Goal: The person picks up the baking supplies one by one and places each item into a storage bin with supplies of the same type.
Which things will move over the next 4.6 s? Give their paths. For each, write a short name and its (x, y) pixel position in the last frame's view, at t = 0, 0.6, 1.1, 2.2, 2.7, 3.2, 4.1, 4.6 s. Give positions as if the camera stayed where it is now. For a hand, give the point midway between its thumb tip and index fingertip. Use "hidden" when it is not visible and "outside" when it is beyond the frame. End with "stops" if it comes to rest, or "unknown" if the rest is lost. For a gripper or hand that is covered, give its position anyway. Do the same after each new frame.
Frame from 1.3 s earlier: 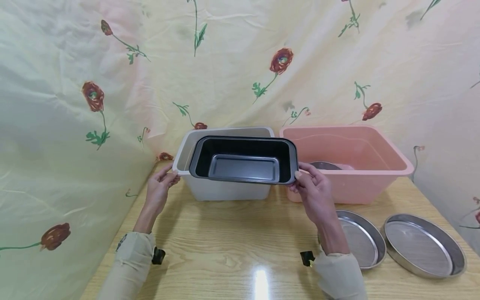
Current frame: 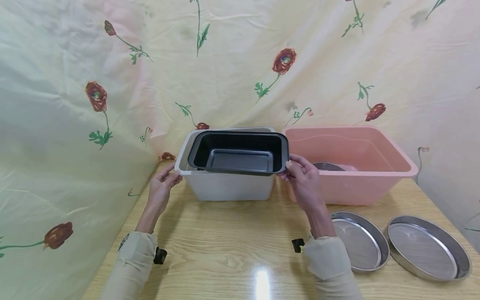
black rectangular loaf pan: (239, 152) (237, 150) (236, 149) (230, 152) (230, 166) stops
left hand: (186, 168) (186, 168) (185, 168) (185, 168) (185, 168) (186, 168) (186, 168) (186, 179)
right hand: (293, 159) (289, 154) (286, 152) (271, 150) (275, 148) (284, 157) (300, 170) (309, 178)

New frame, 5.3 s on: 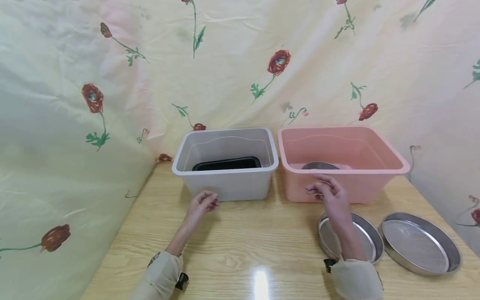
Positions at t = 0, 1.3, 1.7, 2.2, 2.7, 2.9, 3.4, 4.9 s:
left hand: (224, 196) (265, 211) (276, 213) (284, 216) (290, 218) (294, 220) (304, 222) (320, 225)
right hand: (322, 179) (365, 186) (379, 186) (395, 184) (407, 184) (411, 183) (417, 178) (417, 169)

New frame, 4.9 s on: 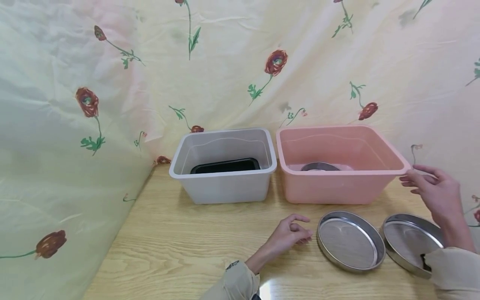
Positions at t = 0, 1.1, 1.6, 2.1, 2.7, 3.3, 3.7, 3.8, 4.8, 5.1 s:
round metal flour sieve: (351, 241) (351, 241) (351, 241) (351, 241) (351, 241) (352, 242) (352, 242) (352, 242) (362, 245) (361, 241)
left hand: (320, 227) (328, 231) (330, 231) (332, 232) (333, 232) (333, 233) (332, 233) (332, 233) (338, 233) (337, 227)

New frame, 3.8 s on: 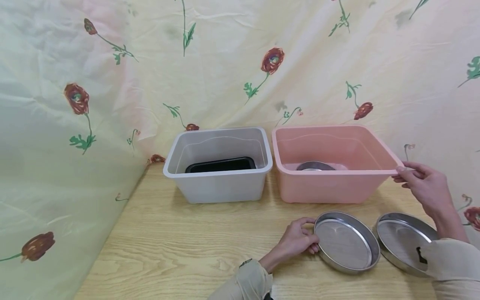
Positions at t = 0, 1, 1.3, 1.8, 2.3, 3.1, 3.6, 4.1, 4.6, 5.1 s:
round metal flour sieve: (347, 242) (357, 245) (356, 240) (354, 235) (357, 227) (361, 210) (358, 204) (359, 201) (359, 194) (356, 189)
left hand: (327, 232) (333, 233) (332, 227) (330, 222) (331, 215) (334, 199) (331, 194) (332, 190) (332, 184) (330, 180)

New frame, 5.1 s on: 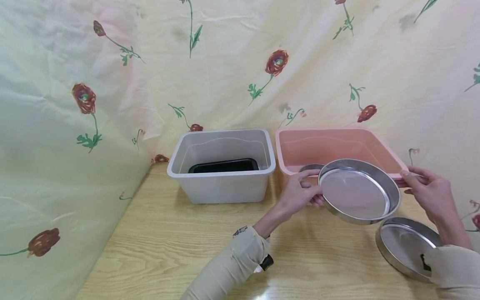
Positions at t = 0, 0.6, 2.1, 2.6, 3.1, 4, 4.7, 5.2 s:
round metal flour sieve: (359, 191) (354, 182) (346, 169) (341, 165) (337, 160) (330, 152) stops
left hand: (332, 182) (329, 176) (325, 163) (320, 160) (318, 158) (315, 152) stops

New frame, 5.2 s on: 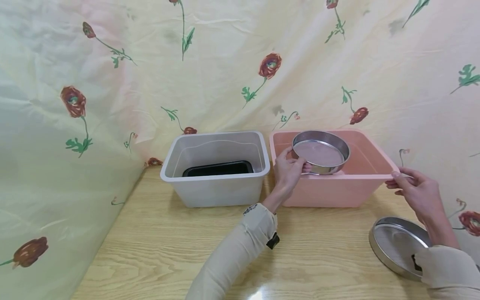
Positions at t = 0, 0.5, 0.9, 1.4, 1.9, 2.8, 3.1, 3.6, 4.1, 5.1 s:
round metal flour sieve: (320, 152) (316, 166) (313, 169) stops
left hand: (309, 152) (316, 157) (324, 161) (332, 170) (344, 188) (368, 216) (370, 222) (376, 226) (375, 228) (379, 235)

